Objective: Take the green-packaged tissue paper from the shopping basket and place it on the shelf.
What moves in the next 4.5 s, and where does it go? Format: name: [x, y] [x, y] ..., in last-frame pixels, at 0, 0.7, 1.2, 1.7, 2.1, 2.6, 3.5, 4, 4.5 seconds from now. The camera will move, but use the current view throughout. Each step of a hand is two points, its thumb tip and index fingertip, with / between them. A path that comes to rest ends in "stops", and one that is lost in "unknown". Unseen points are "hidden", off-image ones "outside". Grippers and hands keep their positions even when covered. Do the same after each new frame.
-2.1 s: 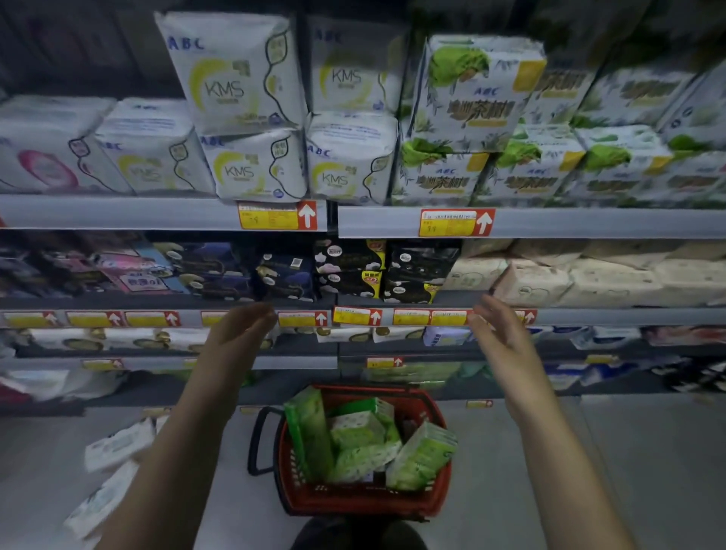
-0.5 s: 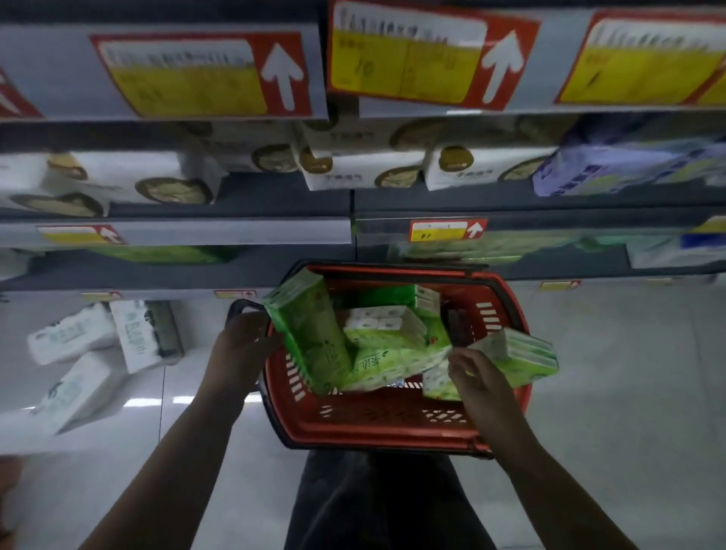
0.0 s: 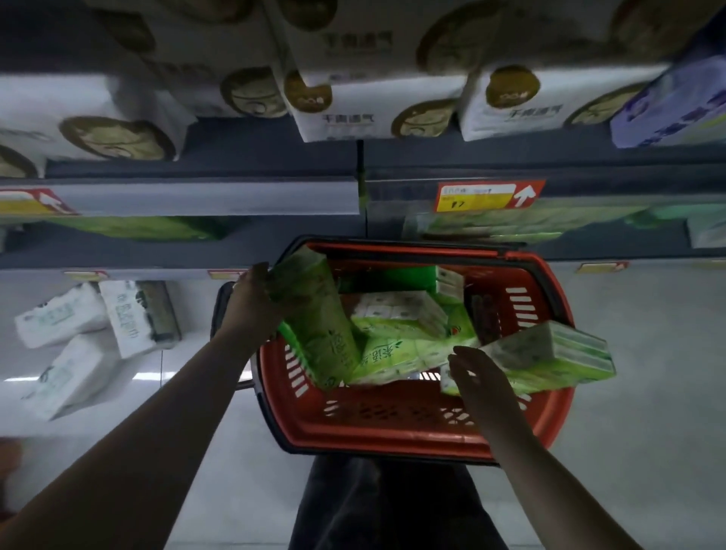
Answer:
green tissue multipack: [313, 318] [303, 348] [398, 346] [425, 351] [461, 396] [584, 519] hidden hidden hidden
left hand: [301, 297]/[275, 268] [250, 375]/[237, 352] [304, 378]/[299, 360] [292, 379]/[316, 366] [279, 468]/[313, 433] unknown
right hand: [448, 358]/[446, 344] [445, 366]/[442, 356] [507, 358]/[521, 324] [575, 389]/[542, 357] outside/[636, 412] unknown

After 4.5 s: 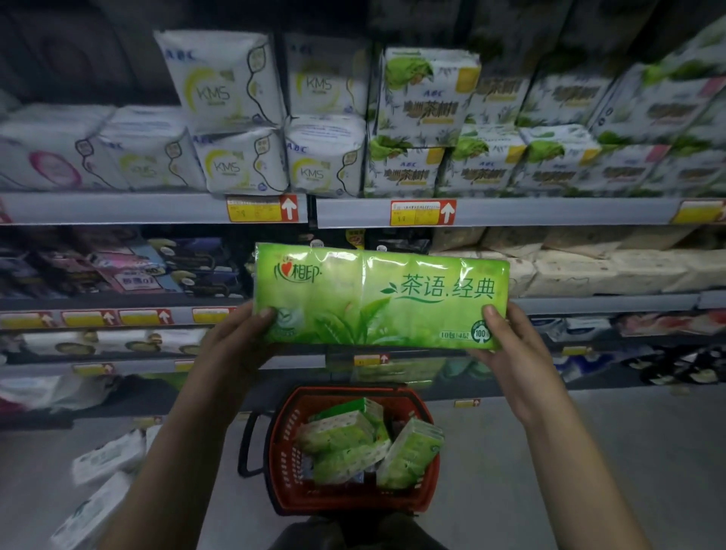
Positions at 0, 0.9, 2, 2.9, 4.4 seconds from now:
green tissue multipack: [381, 297] [402, 30] outside outside outside
left hand: [276, 311]/[296, 310] [157, 43]/[219, 39] unknown
right hand: [490, 316]/[473, 295] [625, 96]/[575, 77] outside outside outside

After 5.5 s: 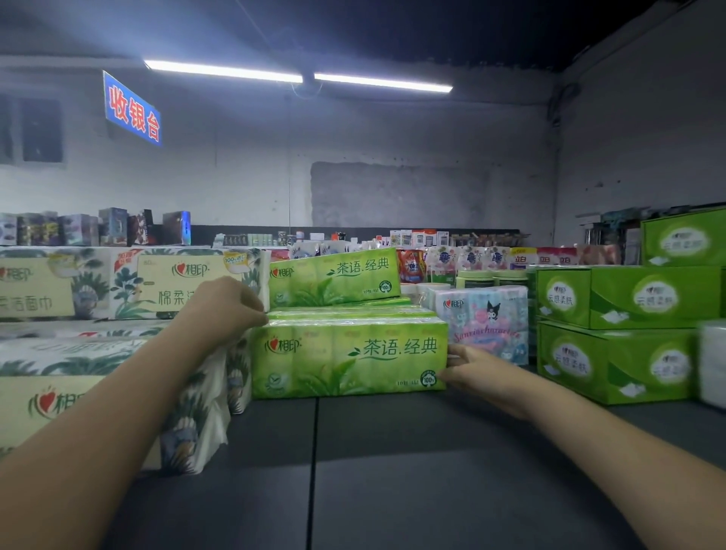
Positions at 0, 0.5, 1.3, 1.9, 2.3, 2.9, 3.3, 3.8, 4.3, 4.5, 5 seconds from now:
left hand: [266, 317]/[263, 314] [281, 309]/[267, 284] [294, 257]/[293, 236] [140, 507]/[205, 350] unknown
right hand: [437, 378]/[428, 355] [420, 356]/[441, 320] [440, 301]/[460, 273] [512, 439]/[494, 383] outside/[682, 500] unknown

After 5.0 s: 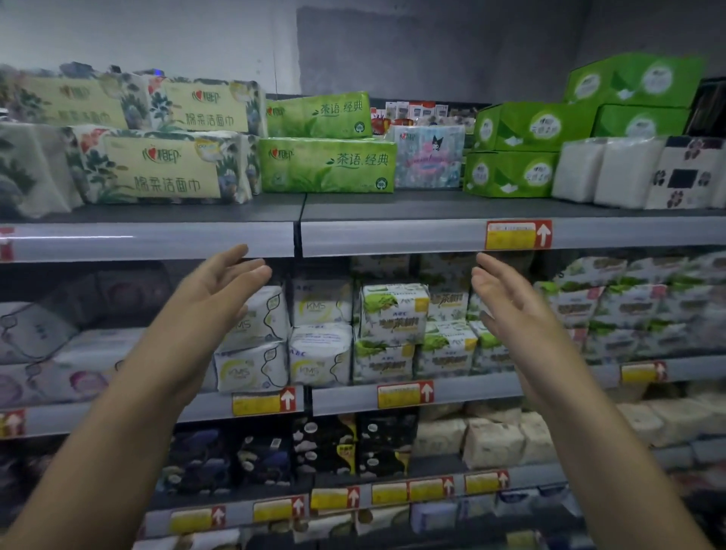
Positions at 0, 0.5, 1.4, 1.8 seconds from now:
left hand: [265, 263]/[251, 234] [278, 352]/[269, 331] [283, 526]/[278, 507] outside/[285, 531]
right hand: [475, 270]/[475, 243] [485, 350]/[484, 331] [439, 496]/[430, 485] [444, 534]/[437, 523]

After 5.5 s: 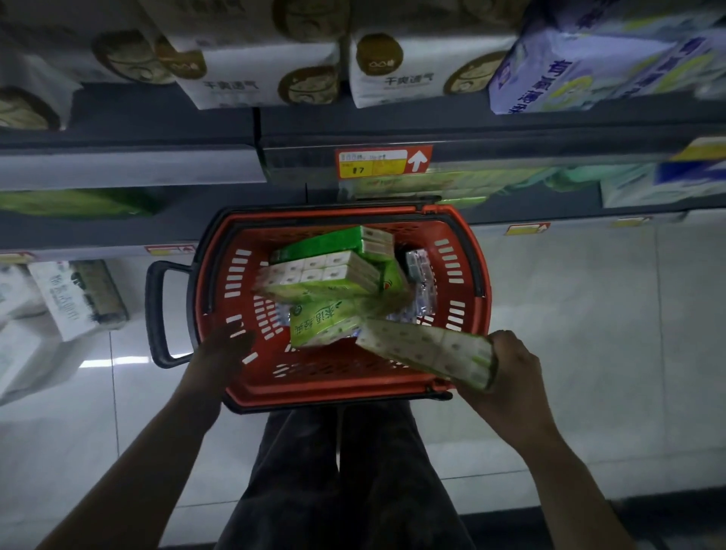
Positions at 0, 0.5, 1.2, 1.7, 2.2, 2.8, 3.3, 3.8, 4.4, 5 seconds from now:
green tissue multipack: [428, 352] [400, 356] [356, 363] [354, 376] [346, 426] [356, 548] outside hidden hidden hidden

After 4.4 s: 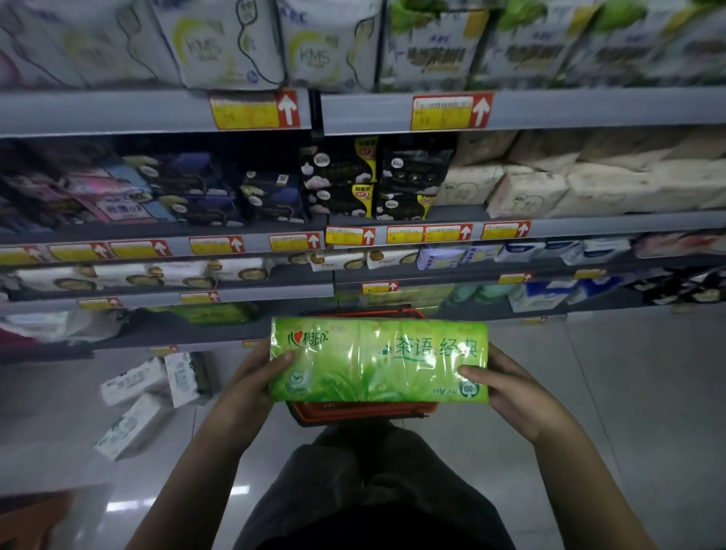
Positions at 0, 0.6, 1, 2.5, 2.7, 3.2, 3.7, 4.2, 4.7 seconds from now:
green tissue multipack: [379, 361] [381, 311] [403, 283] [405, 61] outside outside hidden hidden hidden
left hand: [299, 357]/[307, 333] [286, 313]/[303, 287] [299, 281]/[315, 252] [171, 14]/outside outside outside unknown
right hand: [462, 378]/[447, 341] [477, 346]/[460, 305] [505, 320]/[485, 273] [616, 118]/[562, 57] [645, 44]/outside outside unknown

